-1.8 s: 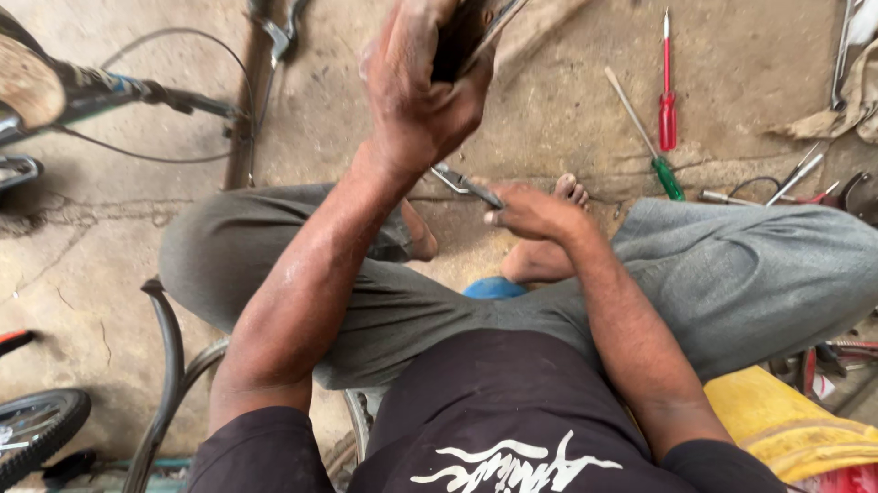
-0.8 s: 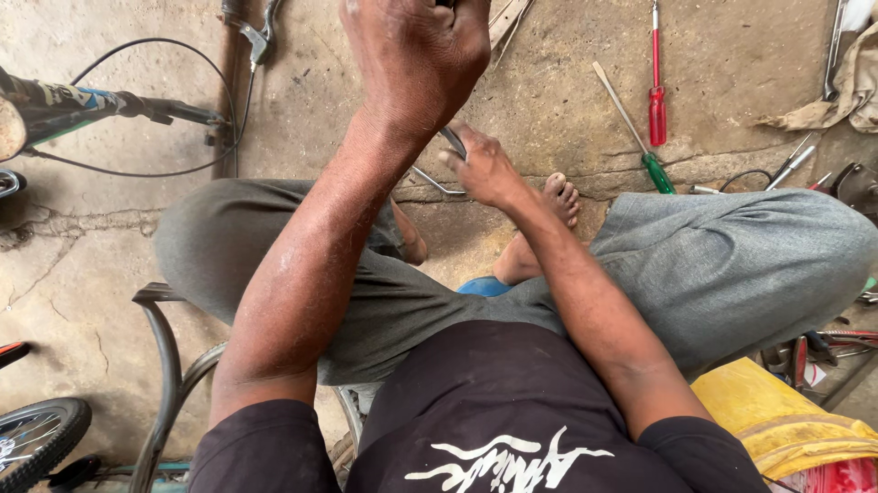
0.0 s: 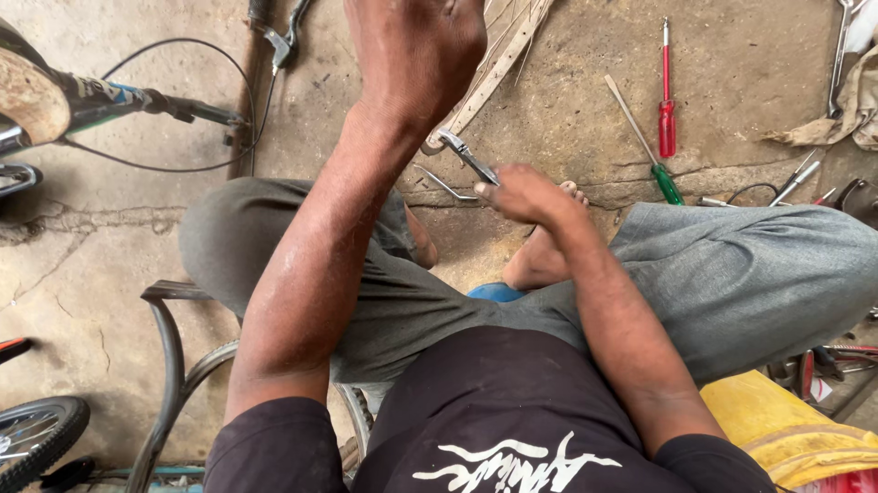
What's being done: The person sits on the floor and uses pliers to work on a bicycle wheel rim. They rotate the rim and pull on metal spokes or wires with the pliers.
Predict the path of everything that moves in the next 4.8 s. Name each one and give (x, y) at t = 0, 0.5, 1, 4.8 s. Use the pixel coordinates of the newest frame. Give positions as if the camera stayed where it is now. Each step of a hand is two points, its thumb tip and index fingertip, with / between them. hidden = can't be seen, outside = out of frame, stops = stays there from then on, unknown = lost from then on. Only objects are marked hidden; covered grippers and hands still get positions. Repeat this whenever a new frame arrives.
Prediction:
dark-handled metal pliers: (469, 157) (460, 151) (450, 151) (528, 92)
right hand: (484, 188)/(488, 179) (472, 186)/(469, 145) (453, 177)/(451, 157) (506, 145)/(522, 117)

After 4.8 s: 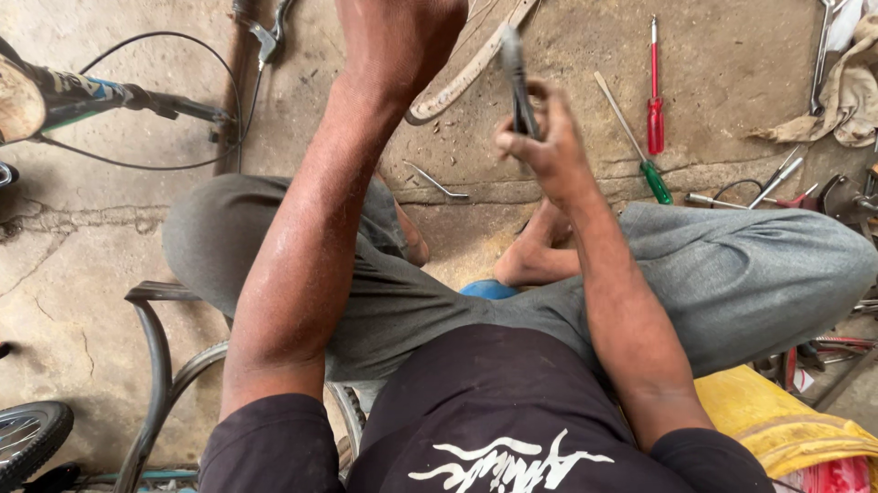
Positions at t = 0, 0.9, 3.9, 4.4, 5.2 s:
rusty spoked bicycle wheel rim: hidden (493, 28) (493, 11) (476, 19) outside
dark-handled metal pliers: (520, 89) (448, 132) (439, 141) (469, 150) (457, 123)
right hand: (499, 142)/(514, 114) (449, 152)/(448, 123) (449, 158)/(452, 154) (484, 182)/(493, 182) (463, 153)/(463, 113)

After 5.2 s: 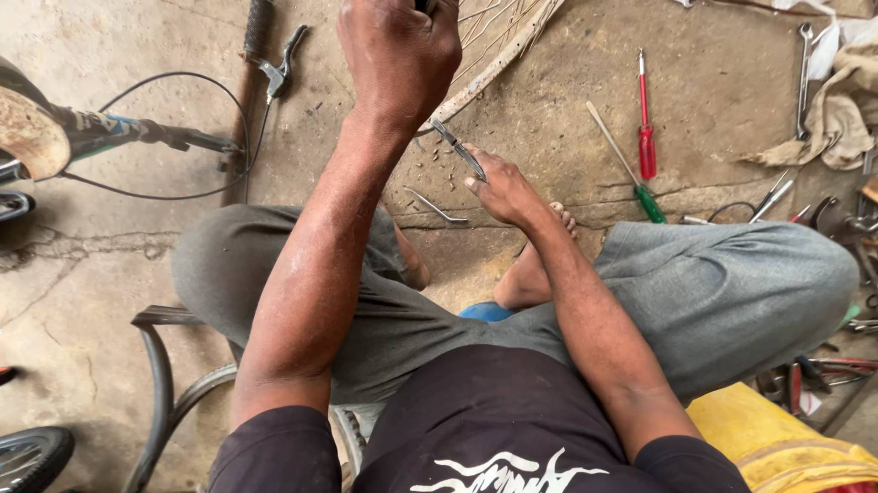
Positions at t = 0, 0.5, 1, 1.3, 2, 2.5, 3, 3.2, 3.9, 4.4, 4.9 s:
rusty spoked bicycle wheel rim: (487, 30) (507, 1) outside outside outside outside outside outside outside outside outside
dark-handled metal pliers: (460, 151) (454, 150) (445, 163) (442, 163) (434, 158) (431, 159) (442, 170) (431, 168) (423, 169) (435, 183) (420, 166)
left hand: outside/(439, 22) outside outside outside outside outside outside outside outside outside outside
right hand: (465, 179)/(465, 141) (450, 168)/(454, 141) (441, 184)/(442, 156) (439, 182)/(440, 155) (438, 176)/(440, 171) (442, 182)/(454, 174) (448, 197)/(446, 164) (432, 188)/(433, 154) (426, 186)/(432, 182) (454, 211)/(453, 193) (417, 186)/(413, 148)

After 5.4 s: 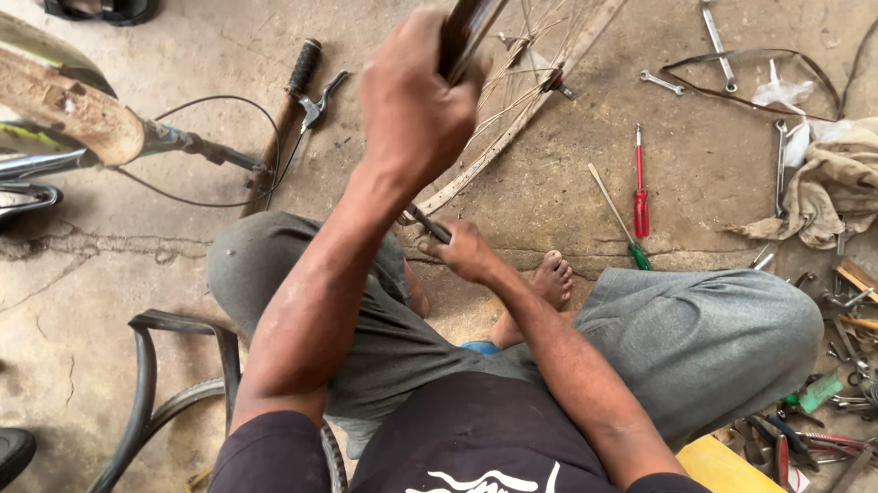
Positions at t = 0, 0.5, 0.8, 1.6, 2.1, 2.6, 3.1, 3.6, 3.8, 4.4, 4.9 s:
rusty spoked bicycle wheel rim: (521, 62) (513, 74) (512, 72) (517, 63) (511, 64) (493, 74) (502, 72) (515, 69) (509, 72) (502, 68) (518, 68)
dark-handled metal pliers: (428, 225) (441, 213) (437, 210) (454, 218) (443, 210) (427, 215) (480, 247) (479, 203) (470, 199) stops
left hand: (486, 64)/(457, 51) (468, 57)/(446, 37) (460, 61)/(444, 27) (482, 57)/(463, 15) (470, 49)/(450, 24) (435, 77)/(429, 48) (481, 75)/(453, 61) (475, 58)/(455, 42) (471, 55)/(455, 45) (472, 58)/(451, 48) (478, 71)/(454, 72)
right hand: (421, 241)/(426, 237) (432, 236)/(448, 230) (435, 223)/(439, 219) (448, 235)/(450, 224) (435, 220)/(437, 191) (432, 230)/(437, 225) (481, 259)/(497, 265) (478, 224)/(483, 193) (470, 219)/(469, 191) (468, 213)/(468, 191) (470, 217)/(475, 210)

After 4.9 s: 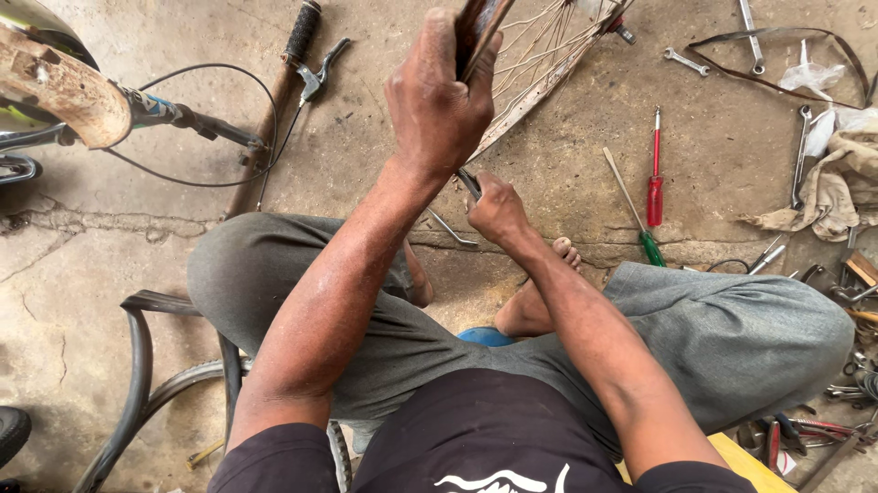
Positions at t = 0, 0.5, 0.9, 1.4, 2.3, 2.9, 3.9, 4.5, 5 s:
rusty spoked bicycle wheel rim: (542, 38) (536, 48) (542, 48) (541, 47) (538, 59) (526, 58) (544, 48) (538, 45) (548, 41)
dark-handled metal pliers: (469, 183) (478, 204) (471, 187) (466, 193) (459, 202) (443, 191) (477, 209) (489, 183) (476, 180)
left hand: (495, 41)/(468, 41) (504, 28)/(476, 29) (507, 35)/(482, 15) (513, 37)/(486, 21) (512, 19)/(480, 22) (493, 13)/(464, 32) (514, 40)/(473, 35) outside/(484, 1) (528, 23)/(503, 4)
right hand: (473, 197)/(478, 189) (485, 227)/(494, 233) (469, 205)/(472, 172) (457, 213)/(460, 190) (471, 231)/(474, 220) (436, 204)/(433, 174) (486, 227)/(500, 229) (490, 210)/(492, 169) (468, 202)/(473, 181)

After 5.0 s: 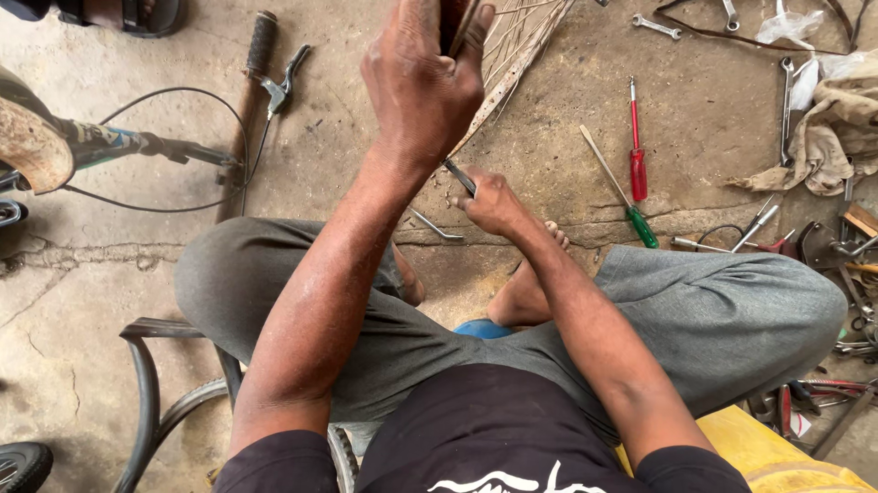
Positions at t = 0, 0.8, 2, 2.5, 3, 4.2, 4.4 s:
rusty spoked bicycle wheel rim: (505, 34) (487, 49) (514, 31) (484, 63) (483, 67) (473, 49) (468, 50)
dark-handled metal pliers: (461, 178) (441, 206) (443, 177) (444, 200) (434, 176) (425, 195) (417, 190)
left hand: (482, 17)/(454, 1) (457, 16)/(431, 24) (478, 41)/(446, 28) (443, 4)/(423, 30) (443, 18)/(428, 45) outside/(418, 32) outside/(411, 45)
right hand: (455, 201)/(459, 179) (453, 229)/(461, 230) (445, 189)/(447, 180) (461, 229)/(466, 224) (433, 205)/(430, 167) (441, 229)/(437, 198) (424, 216)/(417, 173)

